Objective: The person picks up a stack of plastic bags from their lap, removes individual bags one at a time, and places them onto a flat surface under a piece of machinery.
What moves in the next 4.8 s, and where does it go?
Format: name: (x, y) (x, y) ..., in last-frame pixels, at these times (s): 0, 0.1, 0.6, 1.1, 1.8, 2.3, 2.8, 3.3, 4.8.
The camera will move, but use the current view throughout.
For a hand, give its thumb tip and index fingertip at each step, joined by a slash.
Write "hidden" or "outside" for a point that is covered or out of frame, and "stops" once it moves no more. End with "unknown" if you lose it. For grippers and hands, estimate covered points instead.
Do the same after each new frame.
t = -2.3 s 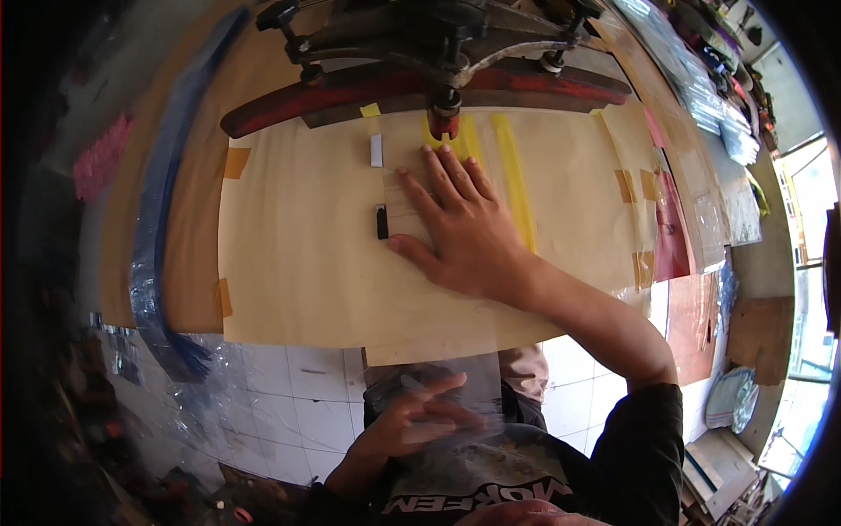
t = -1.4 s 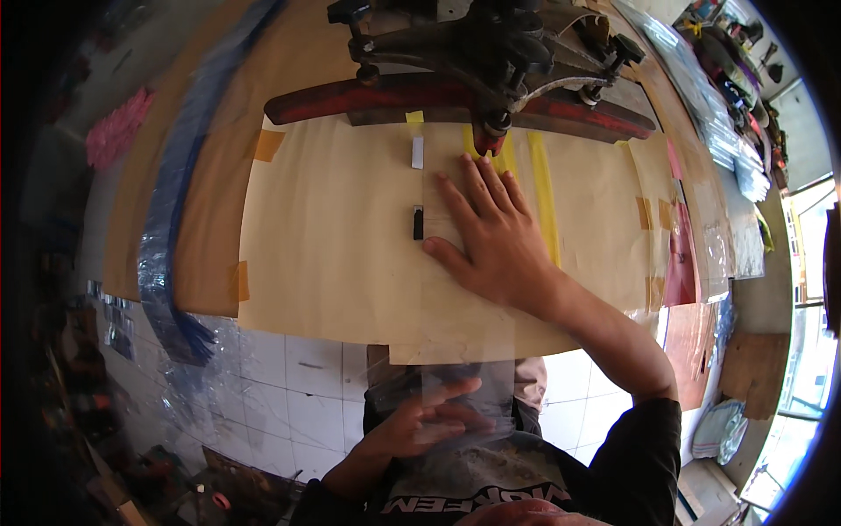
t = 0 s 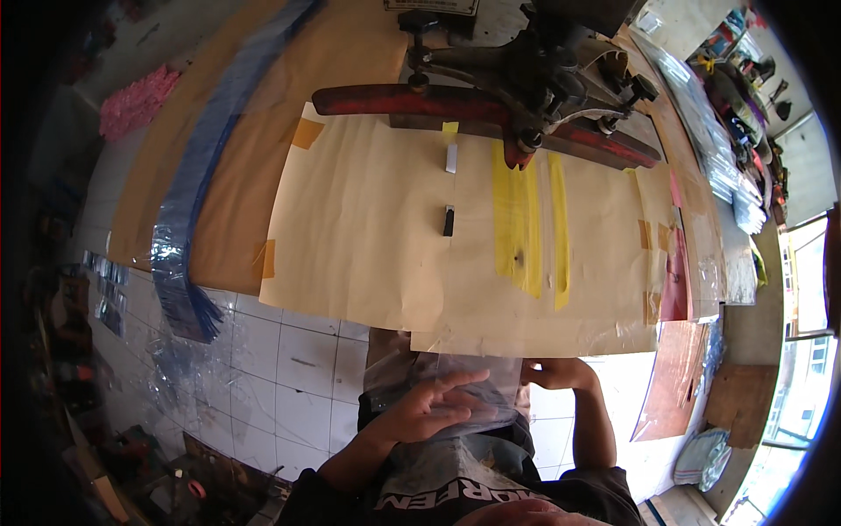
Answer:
stack of clear plastic bags: (453, 388) (458, 388) (476, 386) (482, 423) (469, 412) (467, 393) (576, 436) (555, 449) (471, 399)
clear plastic bag: (493, 263) (493, 263) (493, 263) (506, 371) (561, 229) (631, 255) hidden hidden hidden
left hand: (465, 414)/(484, 372) (467, 415)/(485, 372) (468, 406)/(486, 365) (483, 446)/(509, 423) (447, 451)/(479, 441) (463, 425)/(483, 412) (556, 367)/(637, 382) (703, 363)/(793, 343) (390, 391)/(475, 344)
right hand: (517, 371)/(514, 365) (516, 360)/(513, 344) (524, 386)/(514, 374) (561, 392)/(533, 384) (637, 222)/(609, 205) (695, 271)/(677, 241) (786, 373)/(764, 333) (731, 297)/(771, 246) (515, 409)/(505, 405)

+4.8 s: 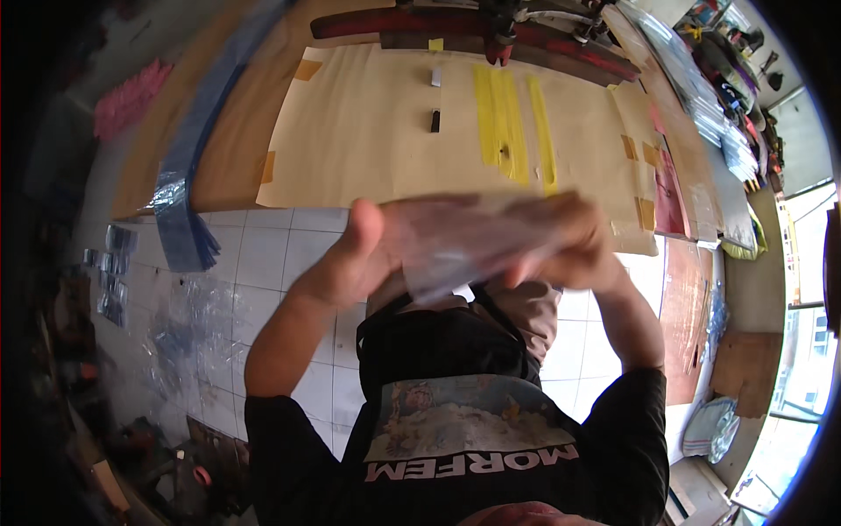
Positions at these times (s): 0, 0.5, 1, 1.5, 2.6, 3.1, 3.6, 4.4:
stack of clear plastic bags: (467, 239) (488, 276) (476, 309) (470, 313) (510, 316) stops
left hand: (381, 206)/(468, 200) (496, 311)/(502, 289) (495, 385)/(500, 378) (495, 386)/(501, 379) (499, 369)/(475, 367) (495, 367)/(501, 362) (494, 368)/(502, 363) (498, 362)/(482, 362)
right hand: (515, 255)/(503, 246) (511, 263)/(490, 257) (474, 248)/(472, 245) (428, 257)/(427, 253) (531, 171)/(525, 136) (536, 175)/(530, 141) (538, 177)/(527, 145) (535, 180)/(521, 132)

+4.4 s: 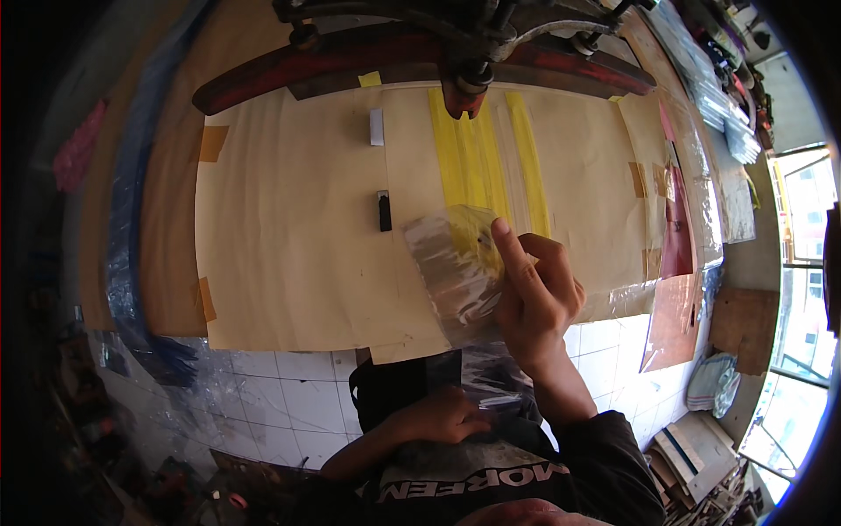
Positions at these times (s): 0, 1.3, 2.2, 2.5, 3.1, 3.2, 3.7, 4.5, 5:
stack of clear plastic bags: (494, 379) (498, 376) (478, 423) (468, 425) (475, 420) (473, 415) (465, 412) stops
clear plastic bag: (460, 274) (467, 280) (485, 436) (479, 379) (468, 278) (462, 278) (457, 281) (459, 278) (462, 253)
left hand: (490, 427)/(475, 422) (484, 427)/(487, 420) (487, 477)/(496, 469) (487, 479)/(497, 473) (486, 459)/(499, 453) (483, 451)/(498, 442) (469, 448)/(483, 436) (470, 447)/(487, 431) (468, 448)/(485, 439)
right hand: (519, 261)/(498, 220) (509, 235)/(514, 220) (590, 401)/(585, 400) (697, 191)/(706, 129) (416, 241)/(424, 170) (401, 219)/(407, 148) (414, 227)/(431, 156) (411, 218)/(434, 147) (419, 149)/(439, 95)

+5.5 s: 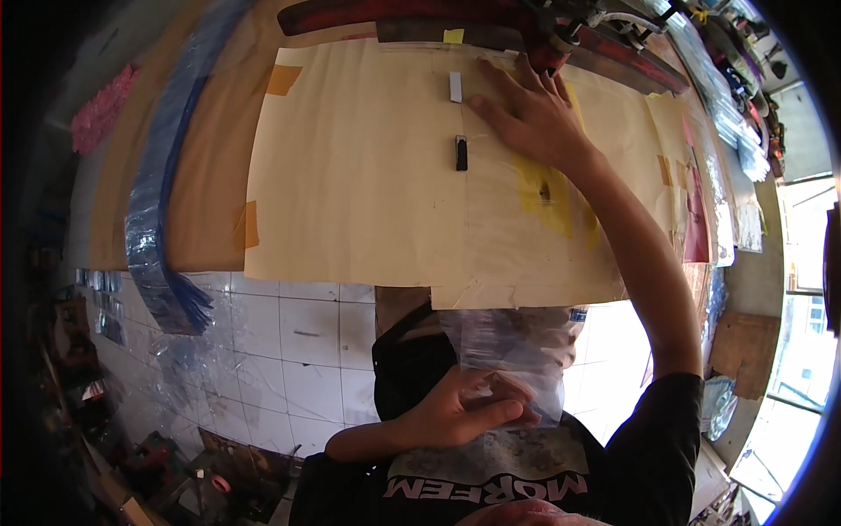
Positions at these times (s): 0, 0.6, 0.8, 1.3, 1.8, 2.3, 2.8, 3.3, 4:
left hand: (512, 410)/(529, 396) (514, 406)/(529, 391) (514, 403)/(530, 390) (515, 388)/(525, 381) (516, 389)/(524, 378) (516, 389)/(526, 379) (514, 390)/(525, 381) (512, 390)/(520, 382) (511, 381)/(522, 374)

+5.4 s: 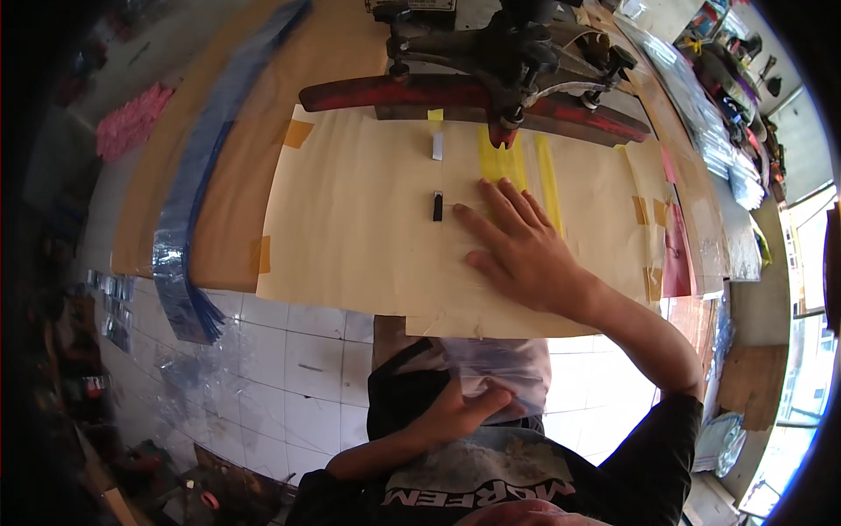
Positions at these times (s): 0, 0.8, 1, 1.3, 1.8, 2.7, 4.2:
stack of clear plastic bags: (499, 376) (490, 396) (490, 395) (487, 395) (487, 392) (487, 379) (481, 381)
left hand: (504, 393)/(514, 388) (497, 453)/(503, 454) (496, 453)/(502, 453) (493, 450)/(499, 450) (489, 431)/(500, 430) (486, 404)/(504, 392) (479, 400)/(494, 396)
right hand: (476, 250)/(467, 203) (504, 161)/(504, 131) (503, 167)/(503, 148) (482, 218)/(475, 179) (474, 262)/(486, 200) (458, 209)/(471, 153) (468, 219)/(476, 165)

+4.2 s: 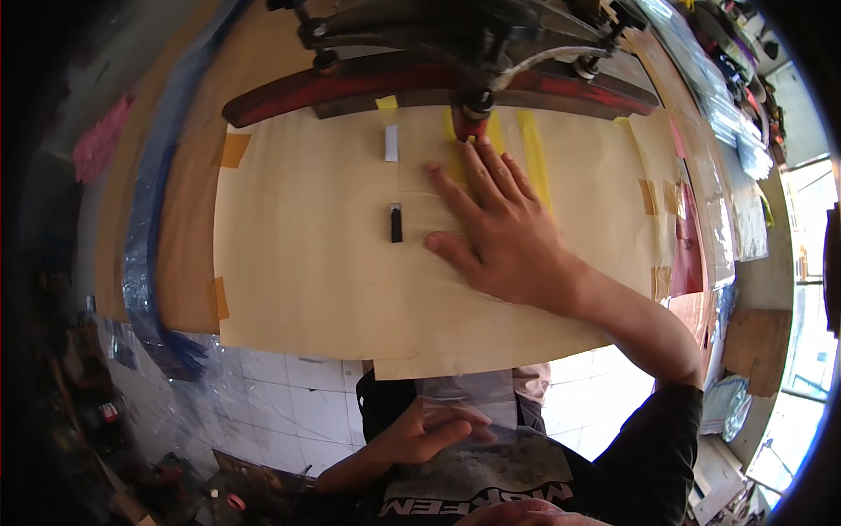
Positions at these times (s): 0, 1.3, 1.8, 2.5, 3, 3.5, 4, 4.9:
stack of clear plastic bags: (468, 405) (469, 402) (466, 396) (471, 397) (469, 397) (488, 391) (489, 413) (485, 403)
clear plastic bag: (463, 270) (465, 262) (473, 256) (473, 256) (473, 256) (473, 256) hidden hidden
left hand: (467, 427)/(483, 420) (468, 420)/(486, 414) (467, 415)/(481, 406) (466, 411)/(481, 408) (466, 411)/(482, 409) (485, 399)/(500, 382) (493, 473)/(495, 467) (482, 439)/(490, 433)
right hand: (435, 234)/(441, 162) (437, 232)/(438, 164) (525, 484)/(495, 457) (528, 290)/(529, 278) (526, 323)/(528, 302) (534, 394)/(513, 359) (565, 336)/(525, 315) (608, 214)/(557, 171)

